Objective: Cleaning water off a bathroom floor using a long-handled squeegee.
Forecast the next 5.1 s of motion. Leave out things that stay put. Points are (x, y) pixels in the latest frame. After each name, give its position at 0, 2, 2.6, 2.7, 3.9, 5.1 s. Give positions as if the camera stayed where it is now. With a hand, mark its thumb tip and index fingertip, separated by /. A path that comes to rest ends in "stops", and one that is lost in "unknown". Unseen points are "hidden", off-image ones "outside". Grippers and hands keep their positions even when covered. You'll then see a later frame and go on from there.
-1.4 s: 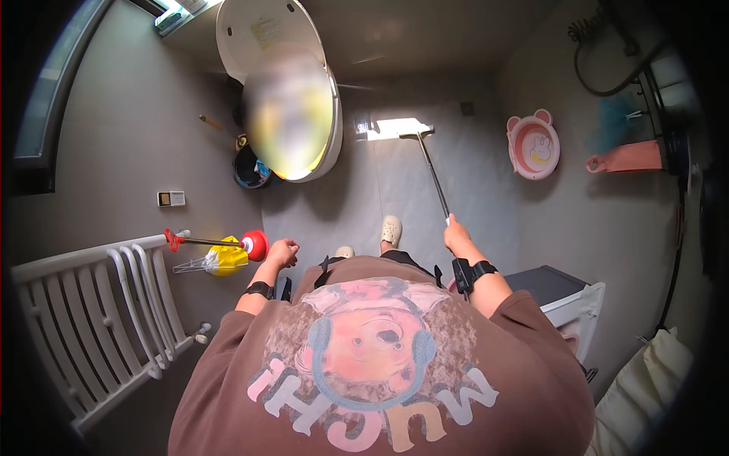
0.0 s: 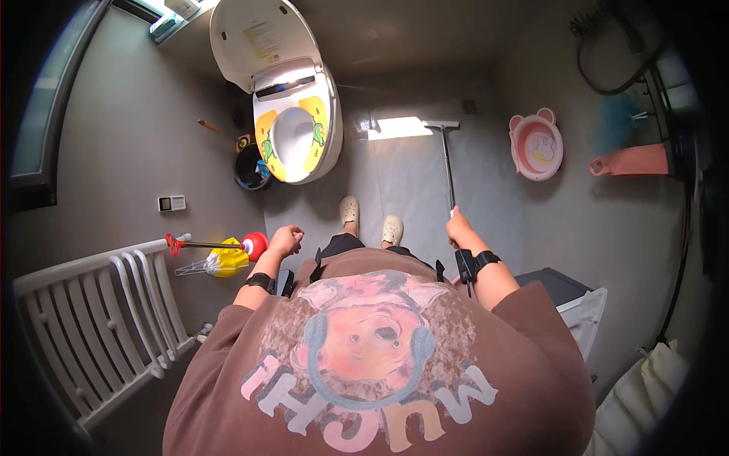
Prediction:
long-handled squeegee: (449, 171) (367, 148) (401, 112) (401, 107) (447, 98) (497, 94)
left hand: (302, 237)/(302, 236) (262, 227)/(264, 229) (271, 225)/(273, 227) (272, 223)/(273, 226) (305, 182)/(305, 184) (314, 173)/(315, 175)
right hand: (454, 223)/(458, 214) (387, 196)/(396, 187) (411, 147)/(418, 158) (412, 142)/(418, 153) (450, 141)/(457, 141) (495, 124)/(493, 136)

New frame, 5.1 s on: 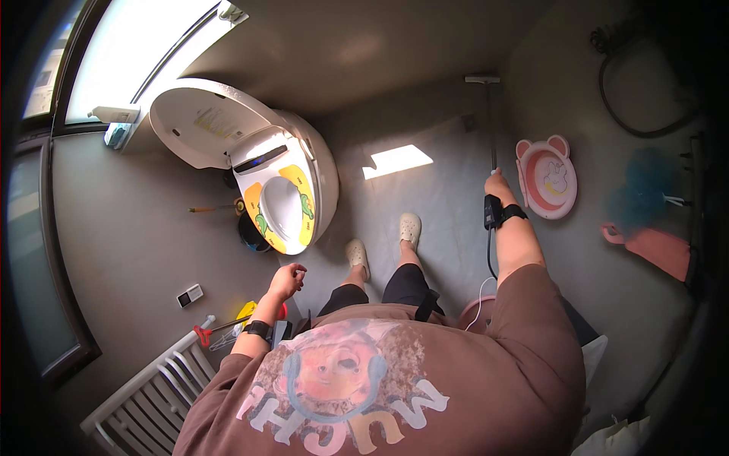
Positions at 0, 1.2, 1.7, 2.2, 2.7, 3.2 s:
long-handled squeegee: (492, 128) (456, 233) (449, 242) (457, 236) (464, 239) (470, 239)
left hand: (302, 275)/(304, 273) (308, 260)/(309, 259) (290, 269)/(291, 267) (282, 265)/(284, 263) (282, 273)/(284, 271) (300, 264)/(302, 263)
right hand: (492, 171)/(491, 181) (455, 305)/(465, 287) (442, 305)/(454, 295) (447, 277)/(456, 266) (450, 291)/(460, 279) (456, 289)/(462, 283)

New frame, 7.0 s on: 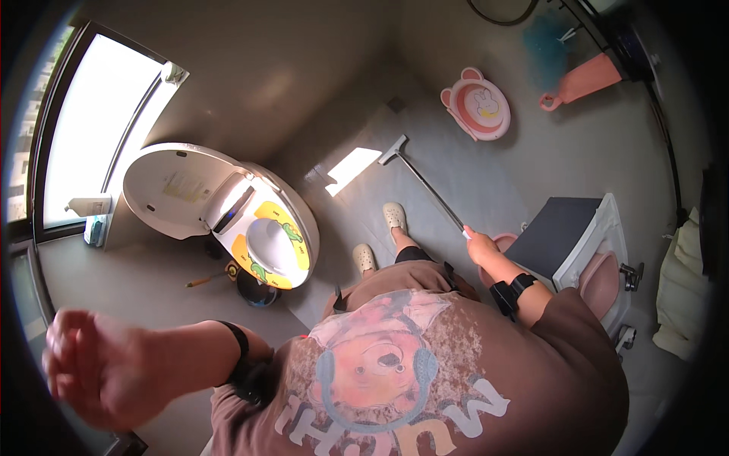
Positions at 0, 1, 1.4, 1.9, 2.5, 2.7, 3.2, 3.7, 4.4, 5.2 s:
long-handled squeegee: (436, 196) (372, 150) (370, 140) (436, 215) (448, 274) (461, 259) (470, 263) (477, 241) (476, 193) (484, 255)
left hand: (70, 359)/(65, 341) (304, 270)/(303, 266) (310, 286)/(309, 282) (300, 303)/(300, 303) (293, 282)/(294, 280) (301, 287)/(301, 284) (311, 274)/(314, 273) (331, 274)/(333, 273) (341, 266)/(342, 265) (327, 277)/(328, 277)
right hand: (470, 237)/(465, 224) (407, 189)/(404, 176) (402, 182)/(400, 169) (473, 271)/(471, 254) (452, 327)/(456, 317) (460, 310)/(464, 299) (469, 309)/(469, 300) (463, 281)/(456, 282) (449, 210)/(445, 211) (469, 300)/(471, 297)

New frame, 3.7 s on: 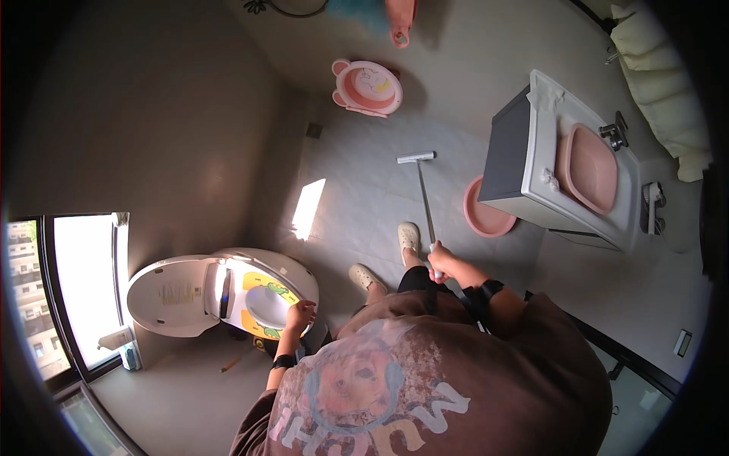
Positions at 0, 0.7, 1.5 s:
long-handled squeegee: (427, 206) (394, 165) (454, 213)
right hand: (434, 251)/(430, 255) (377, 197)/(375, 199) (464, 263)/(466, 259)

